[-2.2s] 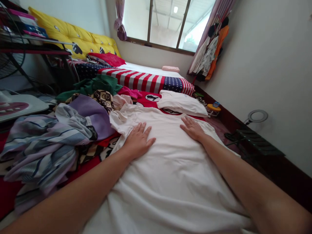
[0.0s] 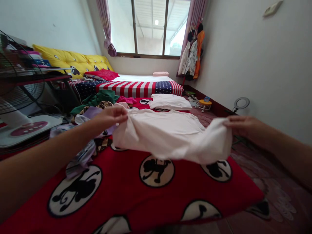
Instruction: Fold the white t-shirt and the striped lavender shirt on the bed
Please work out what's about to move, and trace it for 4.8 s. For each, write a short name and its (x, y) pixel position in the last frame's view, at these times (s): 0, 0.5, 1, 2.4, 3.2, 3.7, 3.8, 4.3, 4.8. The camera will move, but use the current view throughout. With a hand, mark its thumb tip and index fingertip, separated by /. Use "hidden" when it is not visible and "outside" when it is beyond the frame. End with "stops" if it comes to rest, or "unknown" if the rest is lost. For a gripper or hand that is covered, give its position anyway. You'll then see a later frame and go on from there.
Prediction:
white t-shirt: (168, 133) (164, 111) (167, 154) (164, 144) (167, 144) (166, 147) (166, 147) (163, 148) (164, 150)
left hand: (129, 115)/(126, 118) (121, 99)/(118, 100) (113, 191)/(115, 184) (148, 114)/(145, 111) (149, 110)/(148, 103) (150, 127)/(147, 120) (150, 127)/(146, 121) (127, 116)/(126, 114) (127, 114)/(123, 115)
right hand: (223, 121)/(222, 125) (241, 107)/(237, 107) (243, 185)/(237, 183) (180, 116)/(183, 113) (182, 111)/(184, 111) (184, 125)/(189, 121) (182, 126)/(187, 120) (160, 129)/(159, 129) (158, 131)/(156, 131)

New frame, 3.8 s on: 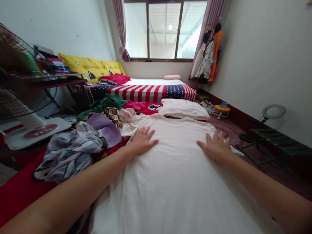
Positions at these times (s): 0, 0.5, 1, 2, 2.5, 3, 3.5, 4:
white t-shirt: (175, 169) (173, 172) (174, 173) (174, 177) (174, 180) (188, 171) (185, 167) (184, 155)
left hand: (158, 141)/(154, 131) (133, 126)/(131, 123) (133, 123)/(128, 124) (123, 189)/(112, 186) (121, 205)/(116, 192) outside/(184, 218) (172, 151)/(163, 137) (173, 152)/(163, 138)
right hand: (198, 142)/(204, 134) (170, 145)/(168, 144) (168, 147)/(165, 147) (168, 135)/(176, 130) (166, 122)/(165, 125) (182, 125)/(181, 127) (185, 133)/(186, 120) (160, 112)/(163, 109)

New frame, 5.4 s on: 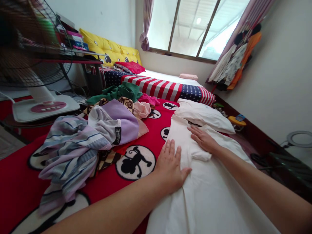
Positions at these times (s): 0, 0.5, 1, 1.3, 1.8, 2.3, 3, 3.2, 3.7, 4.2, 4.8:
white t-shirt: (205, 179) (204, 184) (208, 208) (206, 195) (207, 194) (205, 210) (216, 224) (193, 198) (189, 180) (192, 174) (190, 171)
left hand: (192, 169)/(180, 147) (191, 168)/(180, 147) (191, 171)/(189, 156) (194, 171)/(192, 164) (194, 169)/(193, 160) (189, 161)/(187, 146) (194, 143)/(195, 143) (198, 125)/(198, 123) (183, 137)/(181, 127) (179, 139)/(185, 133) (182, 141)/(182, 129)
right hand: (191, 132)/(188, 129) (207, 133)/(208, 135) (210, 181)/(203, 172) (273, 185)/(268, 179) (287, 171)/(279, 167) (282, 229)/(272, 215) unknown

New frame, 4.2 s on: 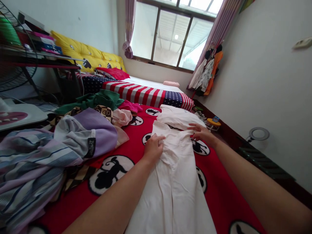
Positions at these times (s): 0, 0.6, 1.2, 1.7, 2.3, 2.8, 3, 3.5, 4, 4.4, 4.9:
white t-shirt: (173, 177) (173, 174) (173, 175) (173, 177) (174, 179) (175, 178) (176, 179) (177, 179) (173, 179) (175, 180) (173, 190)
left hand: (160, 144)/(165, 138) (163, 145)/(163, 133) (161, 147)/(163, 133) (169, 141)/(170, 137) (172, 150)/(166, 138) (172, 149)/(165, 138) unknown
right hand: (194, 137)/(188, 125) (193, 137)/(191, 137) (173, 130)/(173, 131) (176, 132)/(174, 130) (195, 138)/(194, 134) (198, 132)/(197, 132) (195, 132)/(193, 133) (194, 135)/(196, 135) (193, 142)/(190, 142) (181, 139)/(182, 131) (193, 157)/(193, 149)

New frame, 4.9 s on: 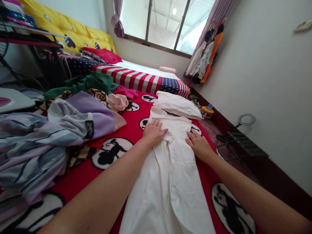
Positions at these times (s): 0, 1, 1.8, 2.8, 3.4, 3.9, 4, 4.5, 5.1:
white t-shirt: (168, 166) (171, 195) (177, 151) (167, 188) (158, 171) (165, 172) (166, 173) (169, 175) (166, 178)
left hand: (167, 129)/(162, 123) (124, 222)/(137, 226) (151, 133)/(149, 138) (149, 152)/(144, 144) (159, 139)/(153, 130) (167, 139)/(164, 127) (165, 142)/(164, 127) (162, 143)/(160, 143) (166, 153)/(166, 135)
right hand: (187, 138)/(187, 132) outside/(193, 232) (201, 148)/(191, 151) (200, 169)/(197, 168) (158, 130)/(157, 129) (171, 125)/(169, 123) (173, 124)/(170, 121) (179, 128)/(177, 130) (191, 110)/(189, 105)

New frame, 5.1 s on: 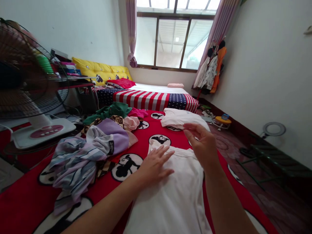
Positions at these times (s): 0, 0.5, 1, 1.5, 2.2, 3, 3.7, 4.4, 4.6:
left hand: (170, 168)/(171, 150) (174, 167)/(171, 161) (200, 158)/(204, 156) (188, 149)/(185, 142) (179, 153)/(180, 148) (152, 146)/(155, 143) (163, 220)/(167, 184) (157, 156)/(160, 148) (155, 148)/(158, 142)
right hand: (184, 130)/(185, 125) (219, 149)/(221, 147) (232, 156)/(231, 152) (186, 174)/(190, 173) (202, 161)/(204, 158) (193, 162)/(190, 155) outside/(184, 202) outside/(153, 209) (160, 232)/(154, 209)

